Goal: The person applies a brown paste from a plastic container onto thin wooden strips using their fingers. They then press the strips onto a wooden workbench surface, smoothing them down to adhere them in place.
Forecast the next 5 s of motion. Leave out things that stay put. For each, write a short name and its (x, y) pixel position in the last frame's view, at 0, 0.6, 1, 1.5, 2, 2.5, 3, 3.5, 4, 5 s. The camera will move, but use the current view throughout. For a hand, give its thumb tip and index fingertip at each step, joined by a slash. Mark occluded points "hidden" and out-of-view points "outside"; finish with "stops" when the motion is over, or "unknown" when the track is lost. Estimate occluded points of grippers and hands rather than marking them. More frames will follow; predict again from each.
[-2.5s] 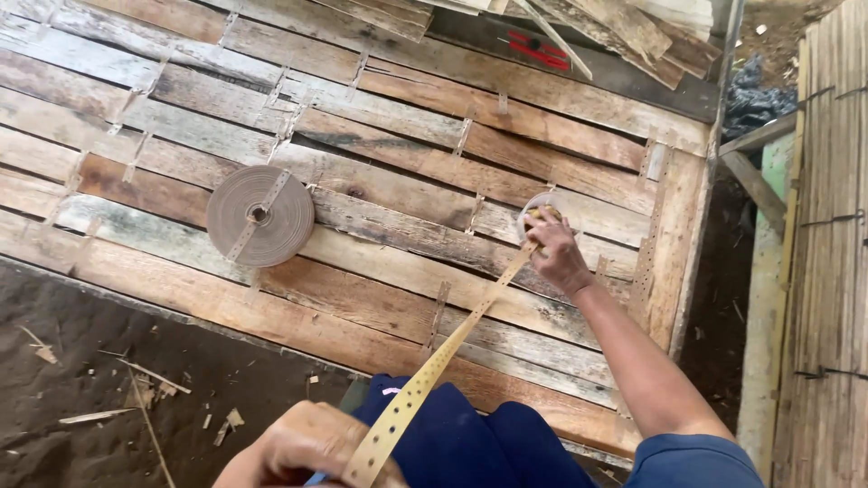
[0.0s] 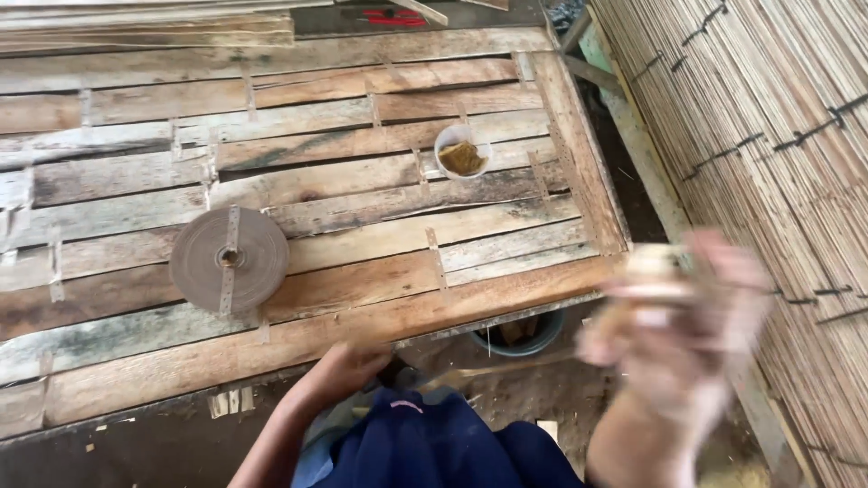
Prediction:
long perforated brown tape strip: (648, 271) (450, 307) (363, 214) (348, 193) (358, 204) (337, 171) (337, 176) (336, 179) (333, 179) (340, 192)
left hand: (384, 364)/(389, 361) (453, 269)/(456, 273) (267, 25)/(255, 45) (308, 59)/(304, 53) (322, 73)/(320, 67) (315, 62)/(305, 51) (322, 85)/(323, 65) (322, 115)/(332, 100) (325, 147)/(335, 131) (340, 176)/(338, 151)
right hand: (621, 314)/(684, 312) (449, 356)/(439, 337) (440, 373)/(432, 373) (397, 353)/(392, 360) unknown

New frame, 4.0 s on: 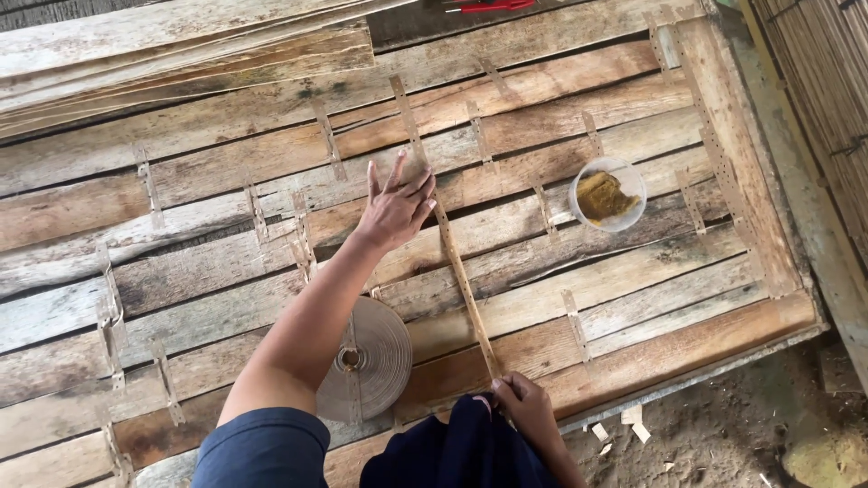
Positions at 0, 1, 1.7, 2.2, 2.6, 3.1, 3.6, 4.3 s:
left hand: (432, 202)/(437, 174) (446, 227)/(440, 196) (463, 258)/(468, 230) (475, 297)/(479, 267) (481, 319)/(494, 292) (499, 376)/(511, 347) (509, 407)/(512, 359) (514, 396)/(511, 347)
right hand: (496, 384)/(500, 403) (484, 392)/(483, 403) (494, 393)/(488, 406) (500, 396)/(492, 408) (502, 410)/(496, 423) (498, 417)/(495, 419) (501, 419)/(499, 422) (595, 340)/(612, 325)

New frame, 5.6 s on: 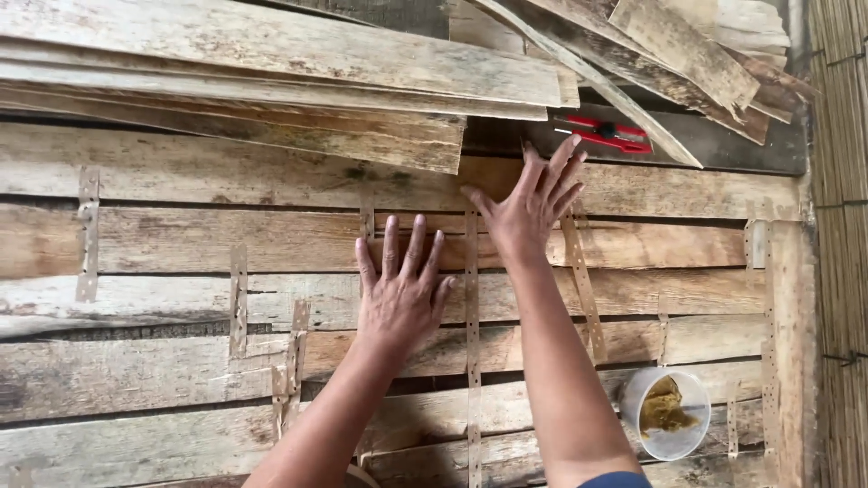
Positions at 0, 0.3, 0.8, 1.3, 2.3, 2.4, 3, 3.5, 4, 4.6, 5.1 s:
clear plastic container with brown contents: (667, 412) (667, 412) (667, 412) (667, 412) (667, 412) (667, 412) (667, 412) (667, 412) (627, 417) outside outside
shorter perforated brown tape strip: (582, 282) (579, 278) (585, 260) (592, 280) (621, 414) (621, 429) outside outside outside outside outside
left hand: (453, 280)/(444, 236) (452, 284)/(455, 241) (458, 336)/(467, 296) (470, 382)/(486, 331) (484, 398)/(486, 340) (485, 433)/(500, 390) outside outside outside outside outside
right hand: (462, 189)/(528, 147) (461, 267)/(513, 207) (471, 349)/(507, 290) (460, 403)/(514, 336) outside outside outside outside (651, 465)/(661, 431) outside outside

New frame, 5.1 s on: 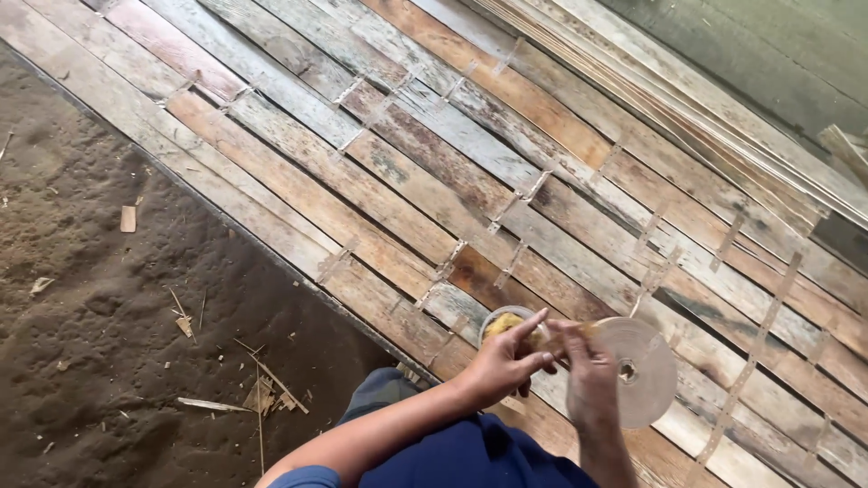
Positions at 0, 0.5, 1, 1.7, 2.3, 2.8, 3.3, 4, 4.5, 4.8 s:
large roll of brown tape: (625, 370) (625, 370) (625, 370) (625, 370) (625, 370) (625, 370) (625, 370) (625, 370) (628, 380) (673, 461)
shorter perforated brown tape strip: (570, 333) (560, 317) (569, 303) (488, 353) (562, 415) (521, 393) (530, 387) (668, 417) (677, 423) outside
left hand: (551, 355)/(544, 308) (480, 361)/(481, 363) (488, 345)/(484, 364) (476, 386)/(468, 413) (521, 451)/(498, 471) (513, 381)/(498, 382) (498, 379)/(534, 337) (513, 392)/(553, 352) (602, 373)/(605, 324) (634, 462)/(655, 412)
right hand: (568, 329)/(559, 323) (616, 275)/(615, 287) (507, 380)/(494, 336) (511, 356)/(494, 325) (540, 370)/(528, 327) (537, 412)/(538, 427) (529, 350)/(522, 359) (668, 413)/(656, 416) (673, 419)/(669, 426) outside

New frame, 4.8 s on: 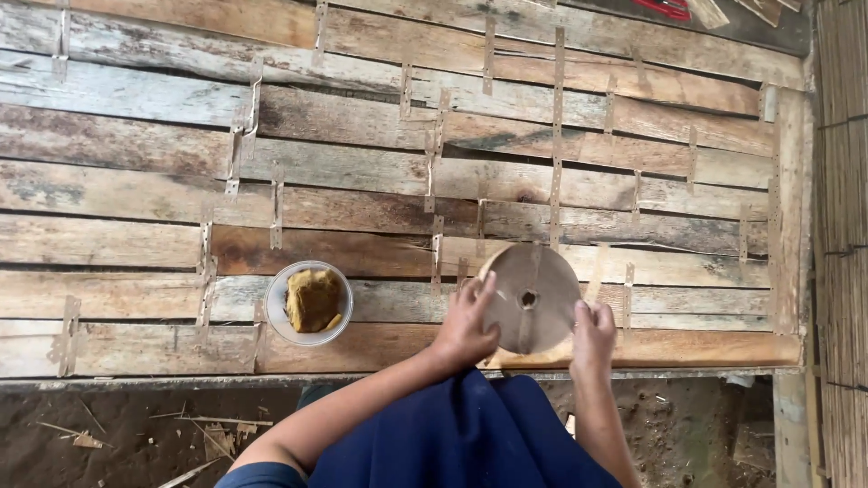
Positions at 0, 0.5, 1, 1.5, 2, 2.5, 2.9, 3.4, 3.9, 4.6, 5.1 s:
clear plastic container with brown contents: (309, 302) (309, 302) (309, 302) (309, 302) (309, 302) (309, 302) (307, 303) (309, 353) (306, 361) (199, 377) (166, 414)
shorter perforated brown tape strip: (591, 291) (476, 277) (374, 321) (390, 322) (384, 329) (274, 329) (286, 312) (265, 327) (237, 350) (176, 325) (107, 362)
left hand: (494, 324)/(492, 270) (477, 289)/(483, 278) (338, 285)/(341, 287) (389, 308)/(391, 298) (372, 332)/(379, 325) (255, 303)/(262, 288) (281, 310)/(281, 278) (264, 356)/(282, 307) (269, 370)/(273, 345) (175, 397)/(154, 346) (149, 441)/(99, 404)
right hand: (574, 304)/(576, 305) (483, 328)/(475, 324) (406, 347)/(404, 339) (479, 344)/(482, 330) (391, 347)/(394, 343) (298, 368)/(291, 357) (283, 365)/(283, 358) (276, 385)/(272, 374) (267, 401)/(256, 391) (192, 386)/(189, 372) (146, 412)/(140, 404)

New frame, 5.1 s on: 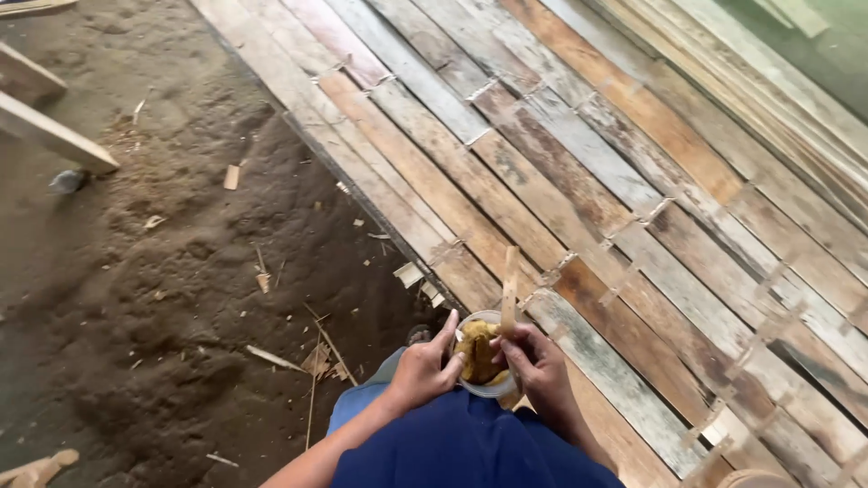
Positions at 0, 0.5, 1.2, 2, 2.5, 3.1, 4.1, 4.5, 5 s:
clear plastic container with brown contents: (486, 352) (397, 285) (320, 163) (337, 44) (310, 27) outside stops
shorter perforated brown tape strip: (510, 298) (394, 235) (367, 119) (389, 9) outside (337, 36) outside outside (412, 23)
left hand: (458, 358)/(454, 309) (373, 291)/(363, 250) (296, 158)/(305, 123) (314, 37)/(322, 12) (287, 19)/outside (262, 69)/(253, 85) outside outside outside
right hand: (503, 346)/(499, 337) (398, 276)/(394, 270) (358, 142)/(355, 139) (382, 18)/(380, 17) outside (358, 26)/(361, 20) (313, 20)/(320, 18) (318, 24)/(344, 30) (382, 34)/(376, 42)

